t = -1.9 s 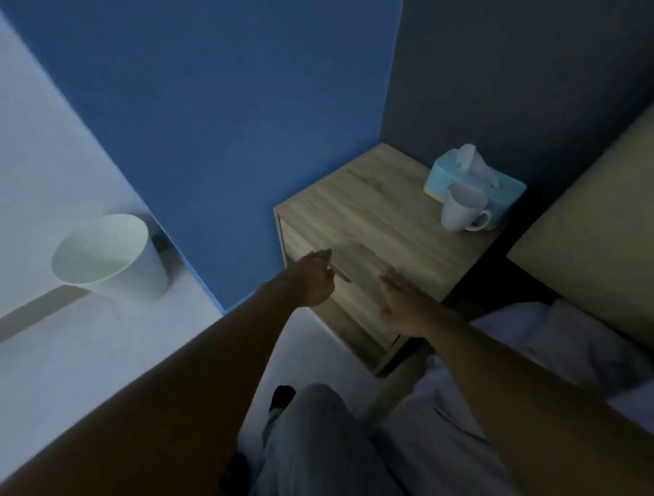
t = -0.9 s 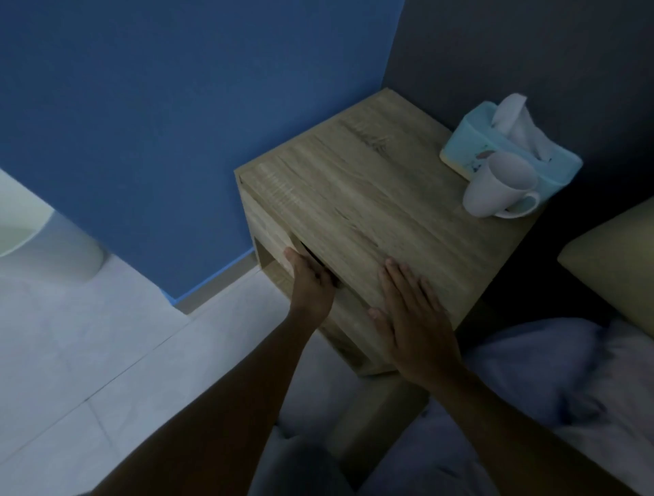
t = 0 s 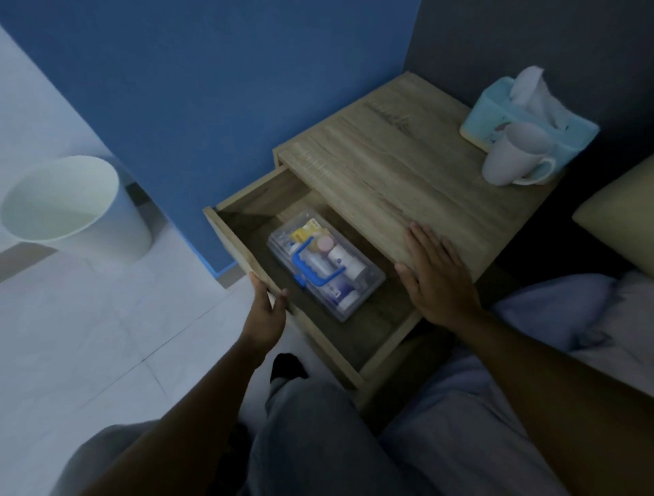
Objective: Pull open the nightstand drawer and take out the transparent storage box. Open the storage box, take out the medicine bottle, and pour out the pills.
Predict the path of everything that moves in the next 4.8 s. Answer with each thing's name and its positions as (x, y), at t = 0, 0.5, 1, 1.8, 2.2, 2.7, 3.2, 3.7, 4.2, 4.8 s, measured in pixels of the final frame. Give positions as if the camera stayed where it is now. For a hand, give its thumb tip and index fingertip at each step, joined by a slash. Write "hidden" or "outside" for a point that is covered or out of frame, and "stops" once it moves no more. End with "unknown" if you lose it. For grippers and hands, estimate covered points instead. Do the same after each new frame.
wooden nightstand drawer: (309, 274) (307, 280) (322, 279) stops
clear storage box with blue handle: (326, 265) (326, 265) (326, 265) (307, 262) (325, 175) (355, 134) (357, 134) (355, 132) (354, 134) (360, 142)
left hand: (286, 286)/(269, 267) (274, 295)/(251, 277) (272, 256)/(265, 220) (278, 224)/(273, 229) (273, 124)/(257, 128) (315, 101)/(296, 104) (314, 150)/(301, 144) (348, 143)/(337, 157) (336, 179)/(325, 162) (311, 178)/(324, 126)
right hand: (403, 263)/(412, 231) (402, 262)/(410, 230) (349, 295)/(354, 267) (357, 274)/(364, 269) (389, 187)/(390, 188) (421, 126)/(415, 142) (383, 143)/(415, 120) (375, 167)/(419, 114) (375, 181)/(416, 115) (454, 92)/(464, 73)

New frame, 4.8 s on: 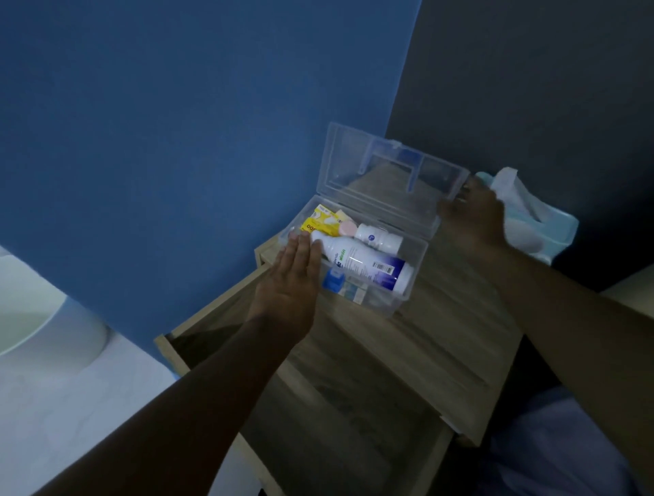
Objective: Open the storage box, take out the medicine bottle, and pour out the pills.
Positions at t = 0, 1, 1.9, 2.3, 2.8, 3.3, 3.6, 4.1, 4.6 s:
small clear pill bottle: (346, 231) (348, 226) (439, 250) (614, 323) outside (639, 282) (581, 269) (463, 324) (439, 330)
round pink bottle cap: (347, 228) (348, 224) (462, 246) (646, 318) outside outside outside (514, 315) (476, 362)
left hand: (302, 288)/(314, 234) (307, 283)/(313, 236) (431, 237)/(446, 247) (581, 275)/(608, 302) (649, 243)/outside (611, 241)/(600, 258) (548, 255)/(556, 238) (486, 342)/(456, 306) (450, 333)/(441, 312)
right hand: (445, 200)/(452, 180) (339, 233)/(339, 213) (452, 254)/(441, 218) (606, 309)/(589, 257) outside outside/(630, 234) outside/(653, 144) (510, 320)/(532, 330) (475, 372)/(480, 340)

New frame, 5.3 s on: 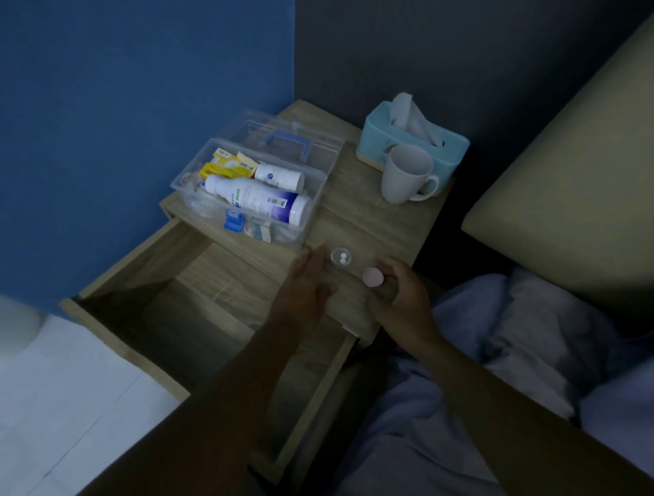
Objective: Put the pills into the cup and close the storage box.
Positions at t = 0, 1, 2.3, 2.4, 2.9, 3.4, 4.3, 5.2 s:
clear storage box with blue handle: (250, 194) (250, 194) (250, 194) (250, 194) (245, 192) (236, 194) (230, 187) (235, 186)
white mug: (407, 174) (401, 172) (374, 217) stops
left hand: (335, 286)/(324, 245) (325, 304)/(317, 284) (322, 296)/(319, 264) (288, 289)/(289, 261) (202, 232)/(187, 178) (201, 236)/(190, 181) (199, 211)/(191, 163) (241, 242)/(219, 219)
right hand: (369, 295)/(376, 261) (387, 177)/(425, 144) (356, 239)/(389, 191) (346, 219)/(379, 177) (308, 155)/(339, 144) (335, 114)/(324, 117) (289, 222)/(282, 195) (287, 220)/(284, 194)

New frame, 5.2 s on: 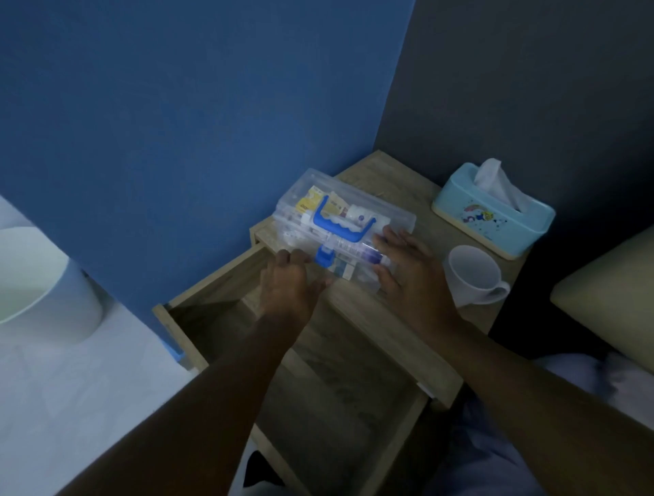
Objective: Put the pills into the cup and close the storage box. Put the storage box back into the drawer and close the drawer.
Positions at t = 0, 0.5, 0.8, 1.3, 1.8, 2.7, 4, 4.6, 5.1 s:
clear storage box with blue handle: (344, 227) (345, 226) (345, 226) (347, 227) (346, 226) (348, 224) (295, 345) (303, 360) (302, 361)
left hand: (331, 278)/(311, 253) (325, 258)/(315, 252) (325, 259)/(324, 257) (322, 247)/(325, 249) (321, 257)/(317, 247) (294, 229)/(273, 211) (252, 307)/(239, 300) (268, 335)/(262, 321) (260, 353)/(247, 305)
right hand: (380, 265)/(379, 239) (380, 266)/(378, 237) (381, 265)/(379, 237) (381, 266)/(379, 238) (380, 267)/(379, 238) (380, 250)/(378, 238) (350, 374)/(360, 359) (342, 385)/(368, 369) (354, 394)/(354, 369)

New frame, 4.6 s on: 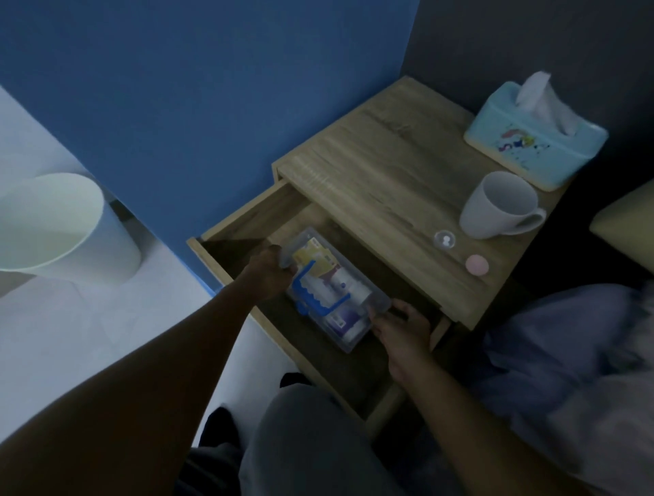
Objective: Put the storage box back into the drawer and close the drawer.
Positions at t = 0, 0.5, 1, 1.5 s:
wooden nightstand drawer: (315, 299) (315, 299) (318, 294) (334, 274)
left hand: (295, 266)/(289, 254) (290, 280)/(275, 236) (268, 317)/(231, 284) (311, 279)/(281, 252)
right hand: (367, 311)/(392, 298) (379, 316)/(379, 295) (422, 303)/(421, 263) (431, 294)/(423, 268)

